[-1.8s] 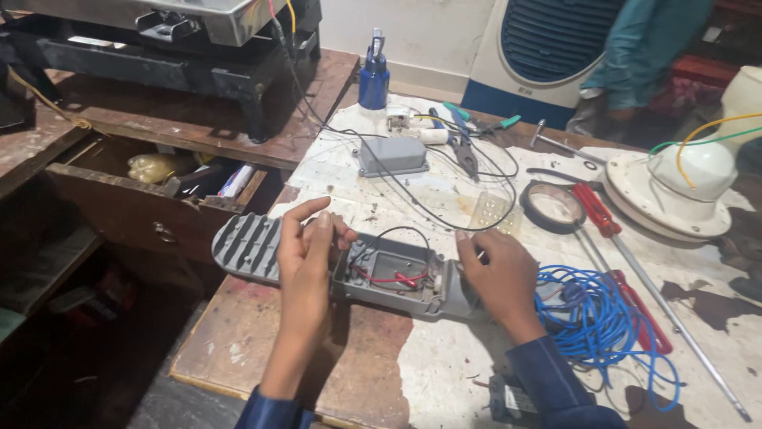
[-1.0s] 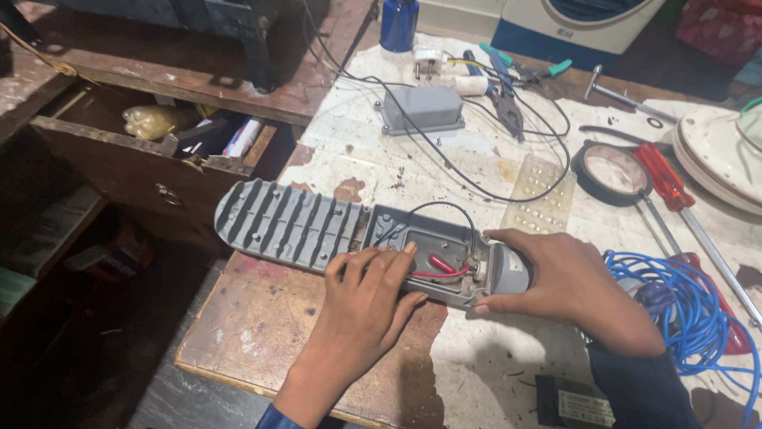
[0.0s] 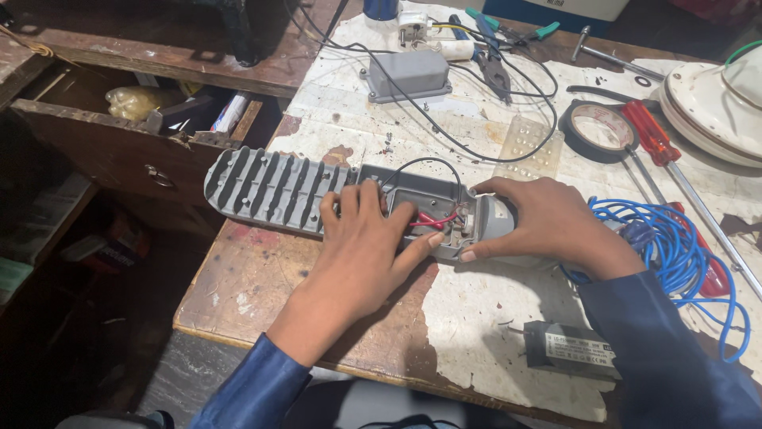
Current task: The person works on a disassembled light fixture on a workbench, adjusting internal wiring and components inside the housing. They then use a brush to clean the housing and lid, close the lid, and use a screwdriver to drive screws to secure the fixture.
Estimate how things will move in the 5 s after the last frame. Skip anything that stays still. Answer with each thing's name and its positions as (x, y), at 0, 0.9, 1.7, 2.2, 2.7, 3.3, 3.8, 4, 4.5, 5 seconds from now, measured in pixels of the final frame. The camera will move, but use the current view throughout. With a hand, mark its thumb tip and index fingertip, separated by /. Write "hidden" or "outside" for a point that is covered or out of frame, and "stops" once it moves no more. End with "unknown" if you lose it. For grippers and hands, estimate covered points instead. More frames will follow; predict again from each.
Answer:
grey finned light fixture housing: (362, 207) (355, 199) (358, 196) (354, 196) (356, 197) (358, 198) (353, 196) (353, 196) (349, 199) (343, 201)
left hand: (438, 235)/(407, 208) (357, 182)/(337, 135) (435, 249)/(403, 216) (418, 216)/(403, 216) (418, 226)/(401, 210) (414, 256)/(391, 183) (418, 267)/(397, 198) (420, 278)/(394, 203) (415, 277)/(381, 203) (407, 271)/(378, 196)
right hand: (464, 264)/(476, 193) (452, 258)/(469, 188) (456, 264)/(475, 190) (457, 270)/(479, 193) (457, 270)/(477, 192) (456, 267)/(477, 192) (454, 266)/(475, 191) (452, 265)/(473, 192) (446, 265)/(468, 190) (443, 264)/(461, 189)

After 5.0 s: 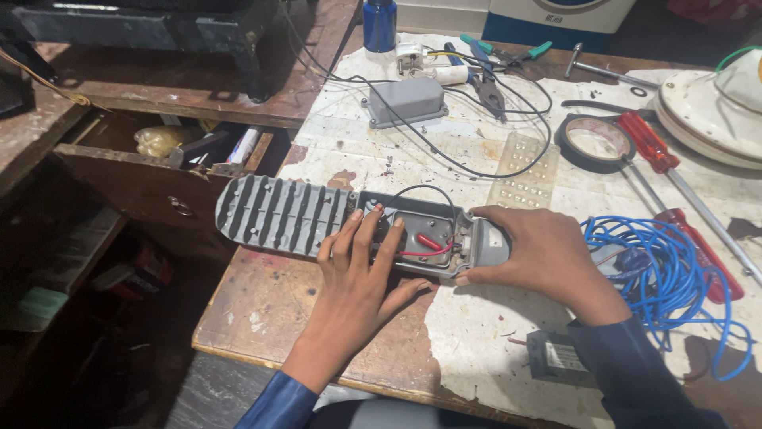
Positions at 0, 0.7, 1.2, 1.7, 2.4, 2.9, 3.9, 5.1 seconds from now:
left hand: (431, 292)/(398, 222) (410, 266)/(387, 226) (426, 271)/(408, 243) (426, 267)/(407, 251) (428, 272)/(409, 244) (437, 279)/(418, 242) (435, 255)/(423, 212) (454, 282)/(467, 227)

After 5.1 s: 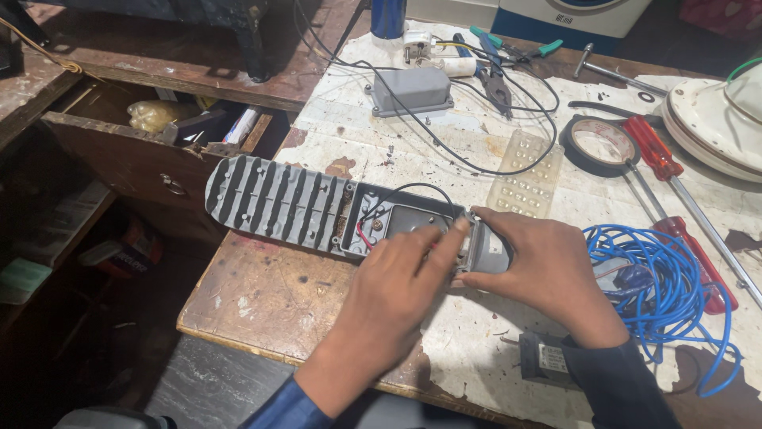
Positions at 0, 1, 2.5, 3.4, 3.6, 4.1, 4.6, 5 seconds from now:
grey rectangular fixture lid: (411, 91) (411, 91) (411, 91) (413, 97) (412, 100) (403, 112) (362, 130) (356, 135)
left hand: (443, 279)/(460, 223) (427, 256)/(410, 215) (436, 231)/(427, 186) (409, 140)/(370, 78) (409, 142)/(372, 69) (397, 155)/(377, 107) (339, 163)/(320, 88) (333, 174)/(315, 85)
right hand: (464, 282)/(478, 211) (461, 279)/(476, 208) (498, 185)/(498, 209) (514, 206)/(506, 222) (521, 200)/(511, 216) (525, 198)/(513, 216) (524, 187)/(511, 207) (520, 184)/(507, 205)

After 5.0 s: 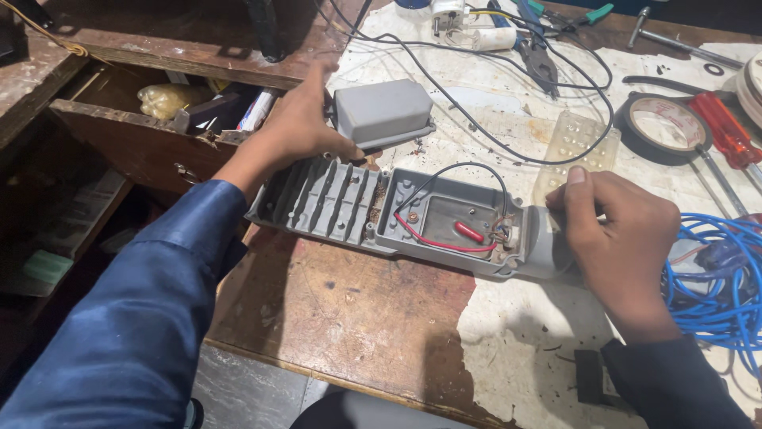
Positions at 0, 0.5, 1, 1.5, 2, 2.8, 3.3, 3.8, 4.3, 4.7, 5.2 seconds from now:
grey rectangular fixture lid: (382, 113) (383, 114) (386, 112) (402, 89) (466, 133) (464, 161) (449, 187) (447, 196) (449, 193) stops
left hand: (357, 158)/(335, 57) (367, 160)/(348, 57) (365, 153)/(352, 38) (363, 146)/(352, 6) (400, 191)/(422, 13) (405, 203)/(422, 53) (383, 231)/(426, 90) (387, 245)/(421, 111) (386, 240)/(368, 87) (388, 238)/(357, 96) (387, 240)/(368, 98)
right hand: (576, 169)/(557, 193) (575, 170)/(557, 195) (569, 167)/(555, 193) (564, 164)/(553, 190) (561, 165)/(550, 127) (541, 176)/(535, 151) (516, 212)/(522, 172) (519, 223)/(523, 180) (494, 256)/(512, 180) (497, 254)/(516, 182) (507, 263)/(519, 184)

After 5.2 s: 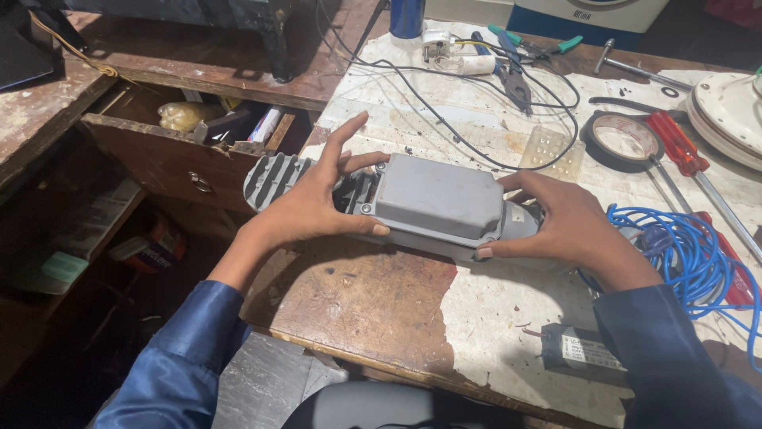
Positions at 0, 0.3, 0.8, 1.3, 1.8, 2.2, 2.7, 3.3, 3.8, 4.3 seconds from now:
grey rectangular fixture lid: (438, 197) (441, 197) (440, 199) (437, 199) (438, 202) (440, 188) (475, 144) (490, 155) (490, 155) (497, 147)
left hand: (381, 237)/(366, 117) (372, 194)/(357, 117) (371, 204)/(390, 157) (378, 202)/(385, 151) (376, 235)/(378, 134) (366, 197)/(388, 135) (413, 128)/(419, 100) (447, 103)/(449, 78) (446, 122)/(446, 93) (444, 134)/(446, 85)
right hand: (486, 259)/(497, 191) (484, 257)/(499, 198) (482, 256)/(499, 195) (479, 258)/(499, 201) (479, 261)/(501, 203) (487, 240)/(505, 195) (523, 166)/(531, 136) (543, 147)/(534, 164) (540, 147)/(534, 174) (526, 166)/(539, 156)

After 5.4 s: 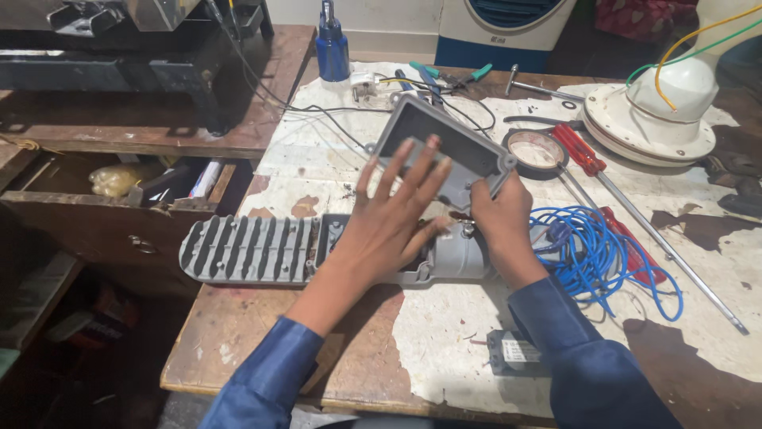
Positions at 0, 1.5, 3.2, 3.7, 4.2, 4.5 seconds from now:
grey rectangular fixture lid: (442, 154) (429, 169) hidden hidden hidden hidden
left hand: (445, 221)/(439, 157) (393, 201)/(355, 127) (351, 283)/(351, 227) unknown
right hand: (480, 178)/(487, 163) (443, 213)/(476, 137) unknown

